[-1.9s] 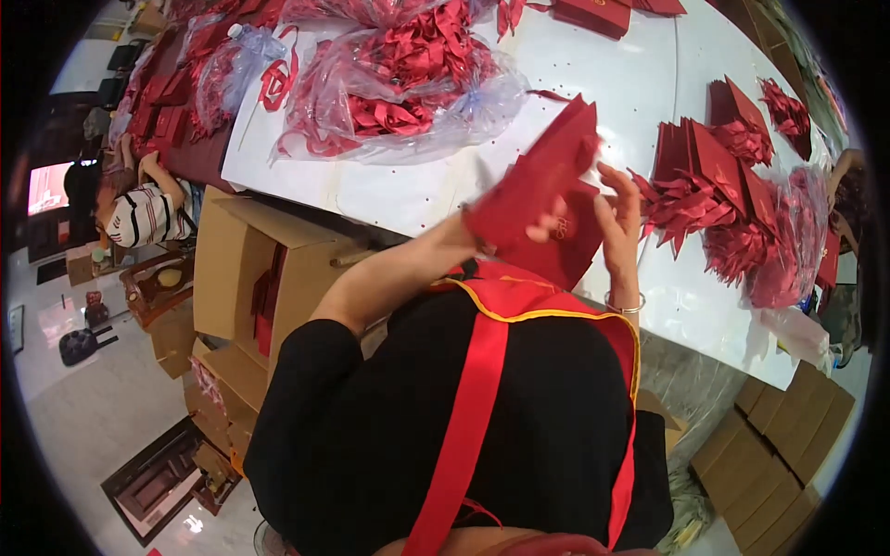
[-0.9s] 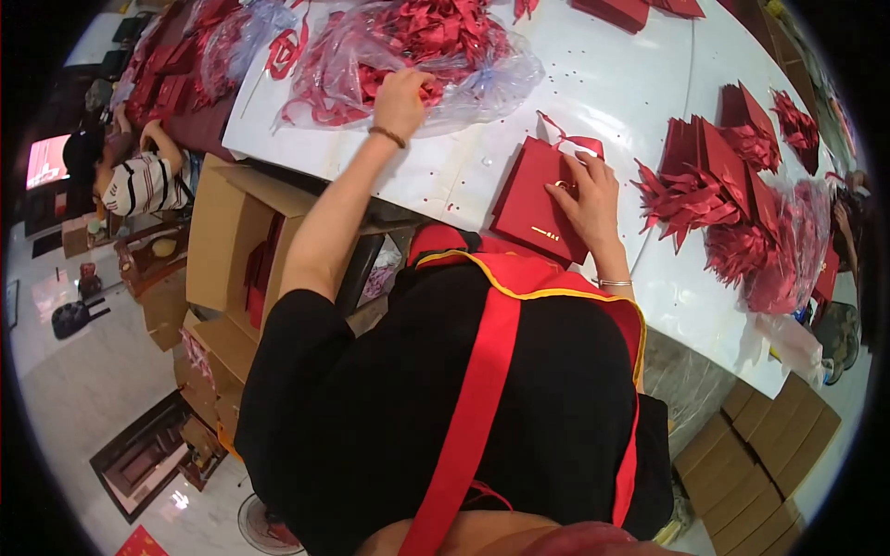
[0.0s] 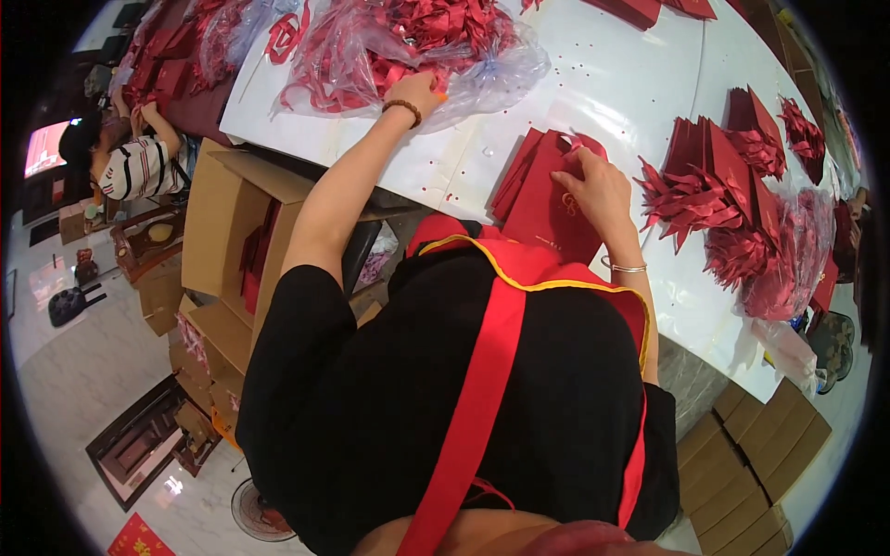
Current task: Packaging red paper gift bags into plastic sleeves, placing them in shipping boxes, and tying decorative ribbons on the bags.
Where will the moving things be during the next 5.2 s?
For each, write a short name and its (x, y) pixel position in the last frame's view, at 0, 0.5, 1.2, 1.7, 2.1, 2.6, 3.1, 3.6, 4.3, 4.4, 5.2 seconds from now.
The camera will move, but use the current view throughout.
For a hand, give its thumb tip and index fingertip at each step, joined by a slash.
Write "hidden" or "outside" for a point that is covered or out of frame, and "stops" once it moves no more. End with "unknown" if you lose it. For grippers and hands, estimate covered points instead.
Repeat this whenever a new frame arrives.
red paper gift bag with gold logo: (559, 207) (560, 212) (553, 208) (553, 207) (554, 209) (554, 207) (553, 208) (549, 211) (544, 210) stops
red satin ribbon: hidden (389, 49) (473, 186) hidden hidden hidden hidden hidden hidden (479, 186) (490, 185)
left hand: (442, 90)/(429, 87) (374, 28)/outside (530, 143)/(541, 132) (545, 166)/(551, 159) (544, 172)/(548, 166) (547, 169)/(548, 165) (548, 167)/(547, 163) (548, 171)/(546, 168) (543, 178)/(540, 159) (551, 166)/(538, 159) (550, 159)/(545, 163)
right hand: (559, 173)/(573, 160) (573, 170)/(574, 166) (573, 167)/(566, 161) (562, 177)/(563, 163) (561, 177)/(561, 161) (560, 180)/(560, 160) (558, 180)/(559, 164) (558, 180)/(557, 163) (553, 184)/(560, 173) stops

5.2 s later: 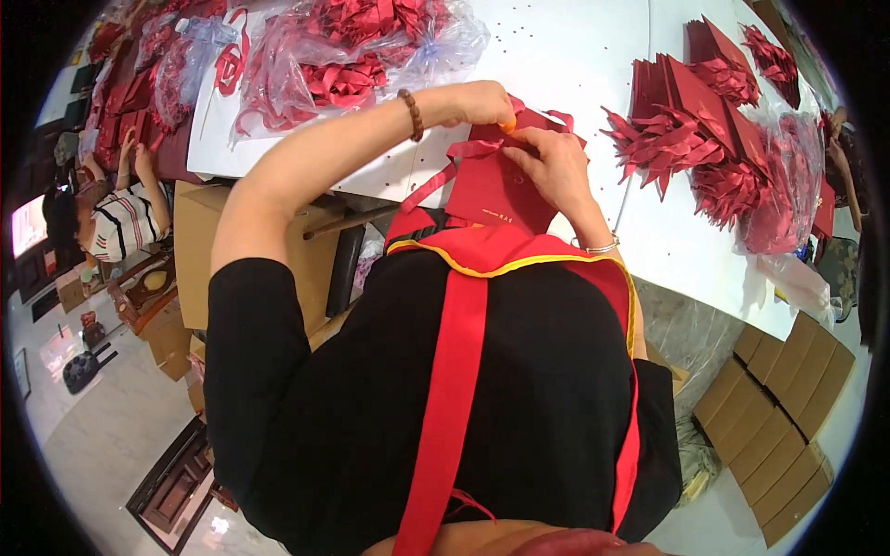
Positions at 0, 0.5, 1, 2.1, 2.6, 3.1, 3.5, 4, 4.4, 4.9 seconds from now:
red satin ribbon: (451, 165) (455, 159) (468, 150) (448, 105) (472, 147) (476, 146) (479, 146) (462, 145) (449, 145) (447, 147)
left hand: (506, 126)/(503, 131) (511, 105)/(506, 112) (462, 176)/(458, 127) (396, 67)/(407, 35) (482, 110)/(490, 87) (484, 126)/(495, 119) (477, 137)/(486, 131) (510, 147)/(511, 125) (529, 155)/(529, 148) (527, 146)/(533, 136)
right hand: (511, 150)/(514, 137) (504, 148)/(505, 138) (508, 140)/(511, 120) (497, 145)/(502, 126) (495, 143)/(498, 125) (500, 149)/(503, 128) (546, 166)/(554, 153) (545, 159)/(546, 153) (540, 166)/(547, 155) (539, 165)/(543, 154)

